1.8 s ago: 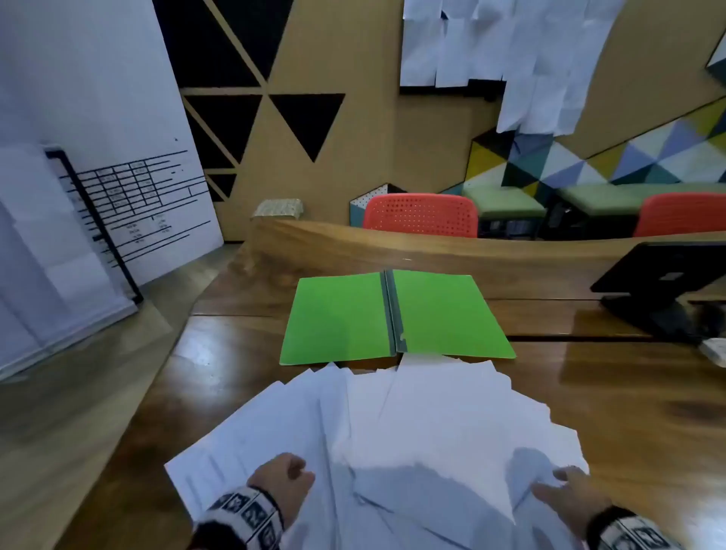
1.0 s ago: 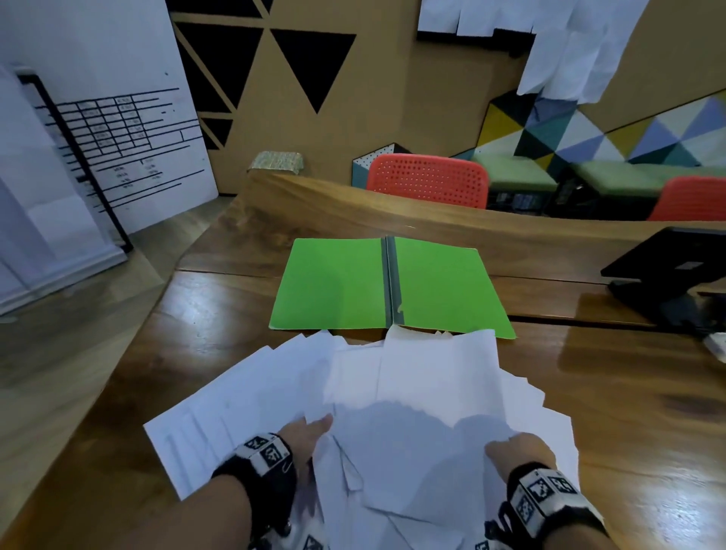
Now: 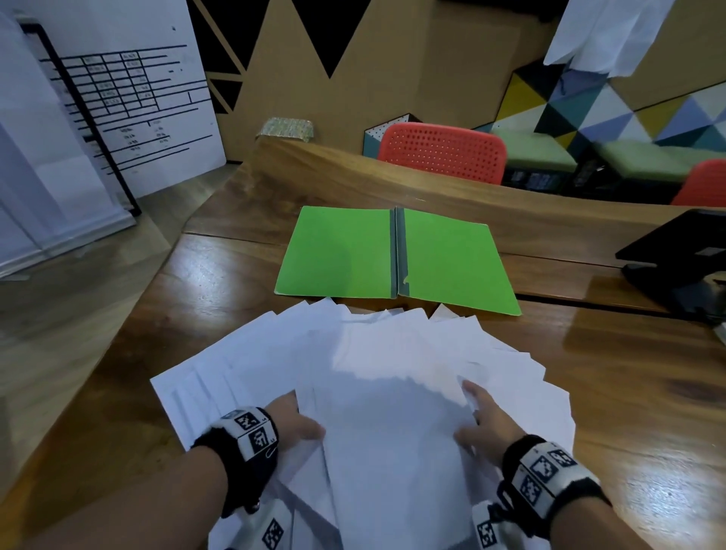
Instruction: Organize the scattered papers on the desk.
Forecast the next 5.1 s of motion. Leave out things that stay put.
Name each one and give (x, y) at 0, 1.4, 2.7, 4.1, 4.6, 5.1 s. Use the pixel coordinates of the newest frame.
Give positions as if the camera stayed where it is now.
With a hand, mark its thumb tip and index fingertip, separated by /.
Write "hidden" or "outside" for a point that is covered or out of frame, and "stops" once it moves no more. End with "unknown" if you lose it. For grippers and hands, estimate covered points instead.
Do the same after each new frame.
stack of white paper sheets: (380, 414) (392, 420) (371, 431) (379, 431) (376, 433) (412, 410)
left hand: (330, 434)/(322, 411) (311, 444)/(300, 400) (299, 403)/(291, 398) (305, 449)/(290, 417) (292, 440)/(279, 410) (284, 437)/(274, 413)
right hand: (460, 439)/(462, 385) (574, 371)/(573, 363) (496, 387)/(490, 382) (486, 438)/(506, 437) (479, 442)/(488, 424) (598, 343)/(613, 338)

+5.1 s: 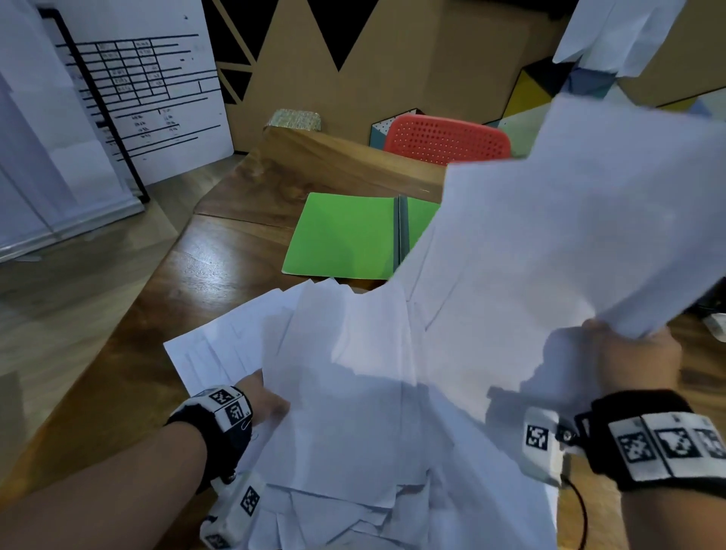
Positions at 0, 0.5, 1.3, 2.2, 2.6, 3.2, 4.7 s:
stack of white paper sheets: (408, 374) (382, 386) (368, 402) (366, 401) (364, 402) (365, 381) (347, 367)
left hand: (288, 400)/(279, 380) (286, 347)/(278, 365) (284, 398)/(274, 387) (287, 401)/(279, 387) (294, 392)/(282, 381) (296, 392)/(295, 373) (234, 204)/(212, 198)
right hand: (582, 315)/(598, 312) (469, 373)/(475, 368) (471, 373)/(475, 380) (453, 448)/(452, 445) (437, 414)/(444, 428) (422, 393)/(442, 396) (438, 406)/(444, 406)

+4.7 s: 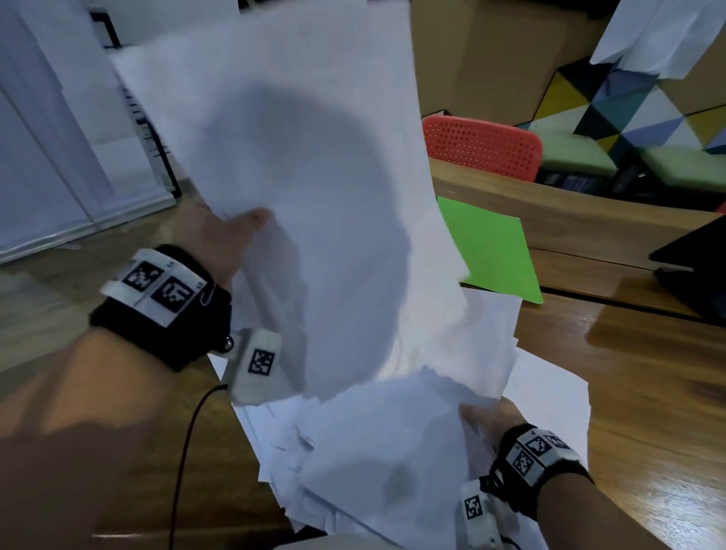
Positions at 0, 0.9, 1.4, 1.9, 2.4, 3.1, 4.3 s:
stack of white paper sheets: (374, 363) (395, 405) (387, 389) (381, 365) (396, 406) (393, 406) (382, 365)
left hand: (276, 198)/(254, 193) (293, 374)/(270, 358) (268, 293)/(252, 285) (283, 255)/(264, 239) (348, 396)/(321, 347) (288, 367)/(269, 376) (285, 261)/(267, 263)
right hand: (462, 408)/(467, 408) (449, 420)/(468, 419) (449, 421)/(463, 421) (453, 419)/(457, 419) (441, 411)/(462, 417) (444, 426)/(463, 423) (440, 421)/(459, 425)

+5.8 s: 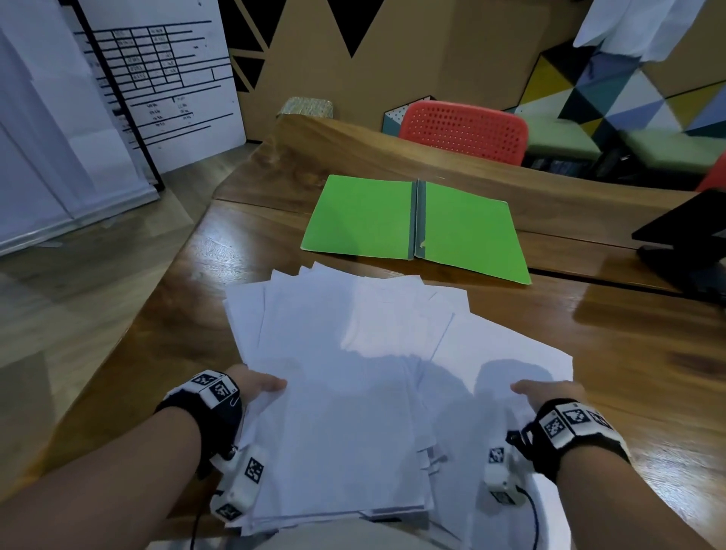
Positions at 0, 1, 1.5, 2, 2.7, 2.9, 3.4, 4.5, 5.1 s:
stack of white paper sheets: (383, 397) (388, 384) (400, 381) (402, 394) (402, 393) (411, 387) (409, 369) (376, 389) (400, 377)
left hand: (286, 389)/(269, 386) (289, 381)/(264, 374) (291, 383)/(265, 373) (293, 383)/(266, 374) (303, 378)/(283, 374) (303, 377)/(280, 375) (309, 385)/(287, 381) (307, 384)/(294, 385) (307, 386)/(293, 382)
right hand: (502, 386)/(532, 397) (519, 365)/(527, 366) (554, 340)/(559, 336) (549, 420)/(558, 418) (522, 400)/(535, 400) (577, 373)/(588, 372) (612, 280)/(615, 277) (473, 383)/(493, 392) (541, 346)/(548, 346)

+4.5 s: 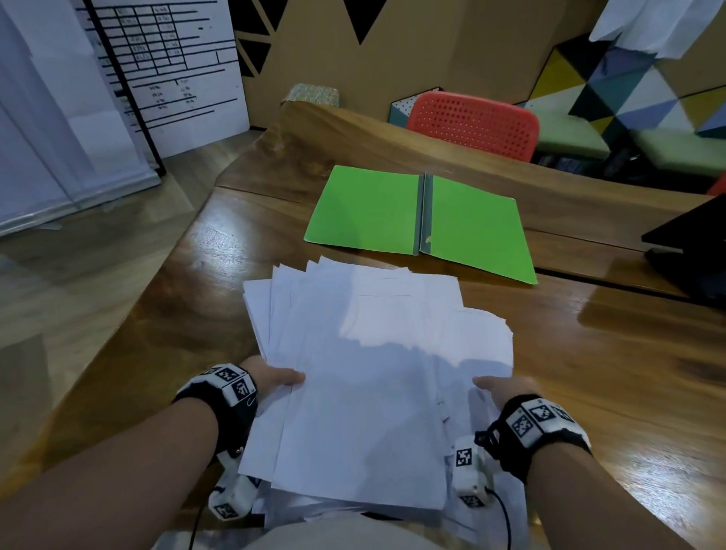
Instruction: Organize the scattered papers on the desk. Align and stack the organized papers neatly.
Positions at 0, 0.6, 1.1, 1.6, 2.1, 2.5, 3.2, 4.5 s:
stack of white paper sheets: (377, 386) (402, 375) (412, 345) (369, 385) (367, 383) (361, 375) (375, 373) (440, 210)
left hand: (307, 378)/(294, 379) (307, 381)/(293, 376) (300, 384)/(295, 378) (317, 372)/(289, 372) (301, 371)/(276, 375) (306, 365)/(288, 369) (317, 365)/(295, 344) (381, 278)/(358, 284)
right hand: (476, 383)/(495, 393) (547, 348)/(554, 349) (584, 289)/(591, 289) (424, 380)/(420, 373) (479, 383)/(505, 375) (484, 385)/(487, 383) (454, 412)/(445, 419) (465, 285)/(474, 296)

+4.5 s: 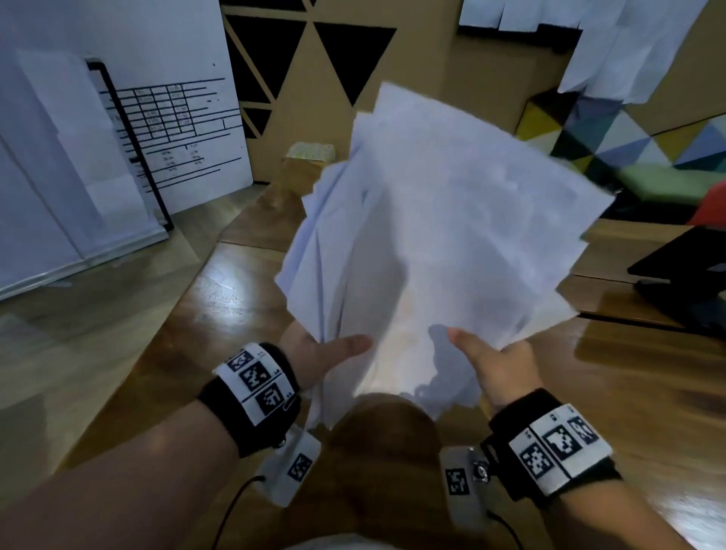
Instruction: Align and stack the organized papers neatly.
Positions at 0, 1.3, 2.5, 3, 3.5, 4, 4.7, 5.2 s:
stack of white paper sheets: (420, 261) (396, 282) (383, 319) (410, 258) (398, 302) (402, 290) (394, 305) (398, 305)
left hand: (368, 326)/(346, 333) (350, 311)/(341, 282) (337, 286)/(327, 267) (359, 281)/(346, 261) (353, 316)/(344, 280) (358, 275)/(344, 256) (348, 225)/(337, 187) (361, 215)/(351, 214)
right hand: (450, 329)/(460, 339) (463, 316)/(461, 272) (438, 308)/(443, 285) (474, 272)/(486, 245) (459, 324)/(454, 279) (441, 289)/(456, 265) (469, 254)/(482, 249) (468, 249)/(468, 246)

